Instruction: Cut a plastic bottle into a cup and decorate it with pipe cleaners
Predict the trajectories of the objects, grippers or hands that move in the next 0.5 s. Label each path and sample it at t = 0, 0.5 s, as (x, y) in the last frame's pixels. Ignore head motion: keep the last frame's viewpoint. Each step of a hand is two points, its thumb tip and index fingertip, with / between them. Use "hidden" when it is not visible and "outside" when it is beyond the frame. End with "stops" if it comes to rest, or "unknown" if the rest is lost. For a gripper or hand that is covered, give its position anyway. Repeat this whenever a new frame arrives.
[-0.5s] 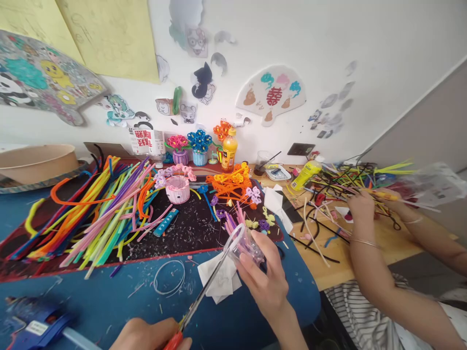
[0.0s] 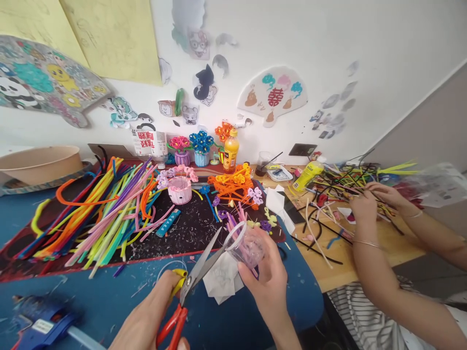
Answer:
right hand: (241, 262)/(256, 231) (232, 268)/(245, 238)

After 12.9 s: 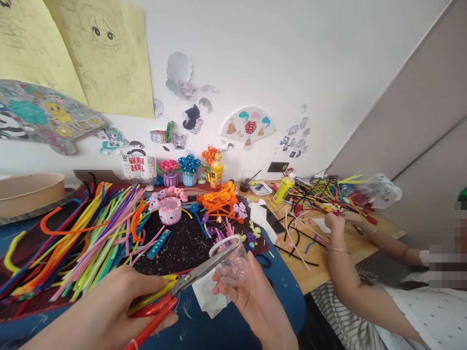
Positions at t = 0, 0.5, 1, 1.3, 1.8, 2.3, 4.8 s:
red and yellow handled scissors: hidden (159, 259) (183, 273) (185, 278) (186, 279) (186, 280) hidden
right hand: (247, 250)/(226, 261) (250, 248)/(229, 251) (247, 249)/(225, 254) (244, 249)/(223, 250) (244, 251)/(225, 255) (248, 251)/(227, 254) (248, 251)/(227, 261)

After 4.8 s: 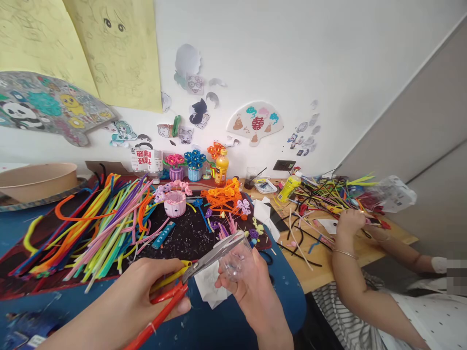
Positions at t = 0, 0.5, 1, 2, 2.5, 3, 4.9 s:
right hand: (251, 245)/(229, 253) (251, 247)/(232, 251) (253, 247)/(235, 253) (251, 258)/(240, 257) (251, 263)/(243, 257) (249, 266)/(248, 259) (249, 270)/(249, 255)

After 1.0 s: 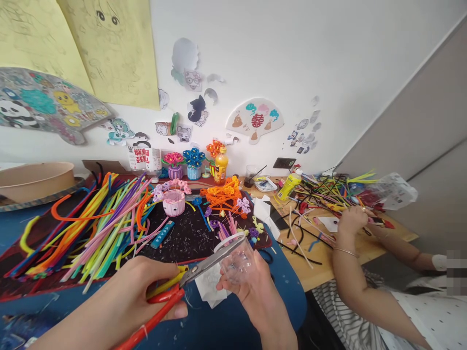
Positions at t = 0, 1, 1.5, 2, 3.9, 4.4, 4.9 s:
red and yellow handled scissors: (188, 276) (192, 273) (190, 276) (189, 280) hidden (193, 275) (185, 255)
left hand: (188, 304)/(163, 309) (181, 305)/(179, 298) unknown
right hand: (252, 248)/(234, 253) (250, 259)/(239, 257) (250, 264)/(242, 258) (249, 268)/(247, 259) (249, 272)/(249, 256) (246, 270)/(249, 254) (242, 271)/(250, 250)

